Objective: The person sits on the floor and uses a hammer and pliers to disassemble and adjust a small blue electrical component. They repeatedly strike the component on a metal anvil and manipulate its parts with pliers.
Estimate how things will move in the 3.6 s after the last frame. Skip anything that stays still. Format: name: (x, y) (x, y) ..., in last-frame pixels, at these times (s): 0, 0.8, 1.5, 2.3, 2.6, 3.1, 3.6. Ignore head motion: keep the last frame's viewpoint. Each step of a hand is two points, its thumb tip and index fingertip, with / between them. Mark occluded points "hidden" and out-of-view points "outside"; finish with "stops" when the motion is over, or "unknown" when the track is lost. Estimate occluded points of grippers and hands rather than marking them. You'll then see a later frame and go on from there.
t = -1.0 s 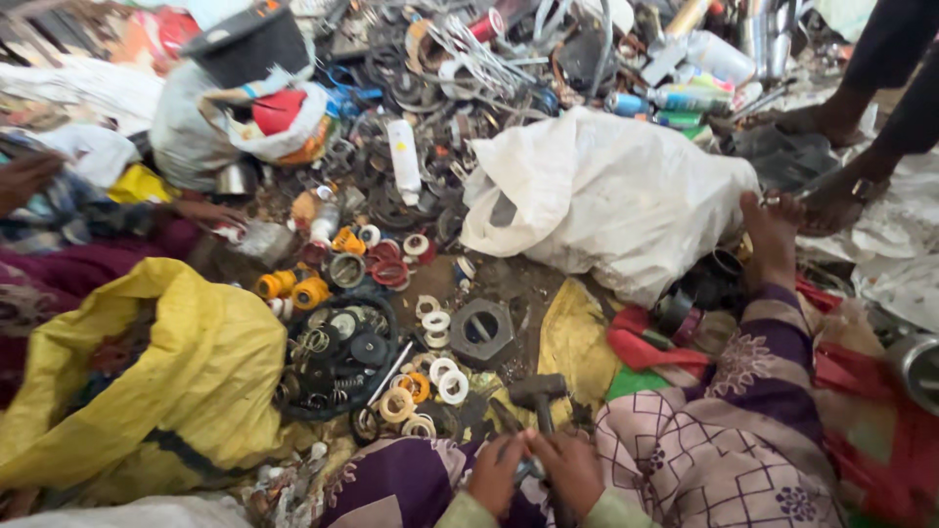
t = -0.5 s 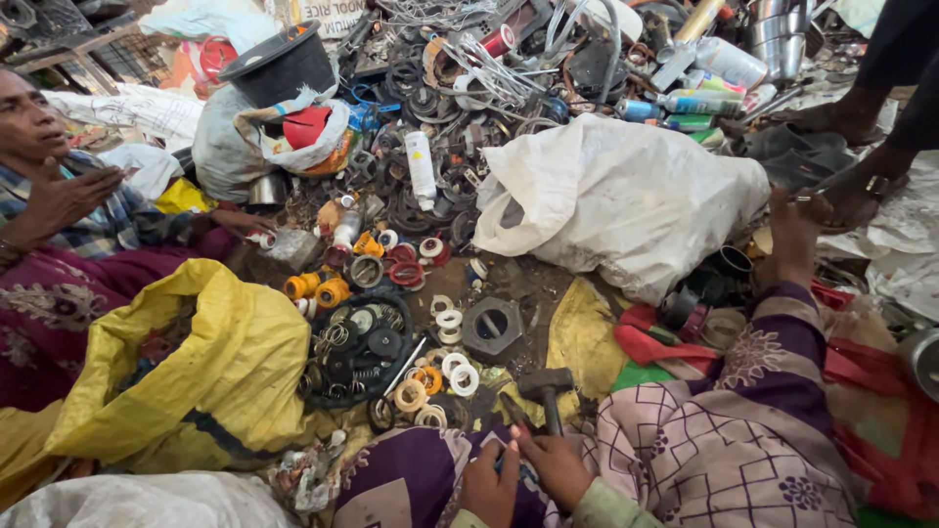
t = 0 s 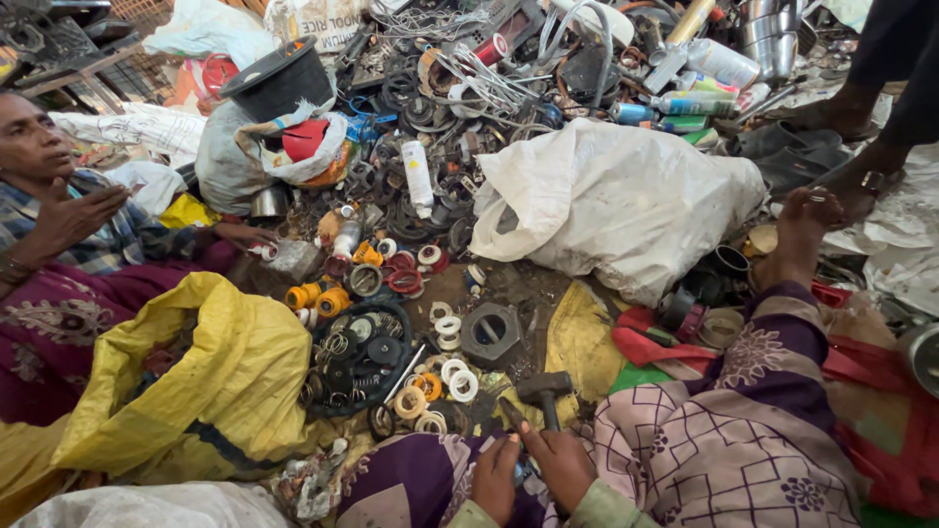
small blue electrical component: (519, 469) (528, 470) (527, 470) (529, 452) (530, 452) (532, 451) hidden
right hand: (525, 428)/(539, 460) (537, 425)/(544, 453) (527, 427)/(549, 457) (541, 414)/(551, 440) stops

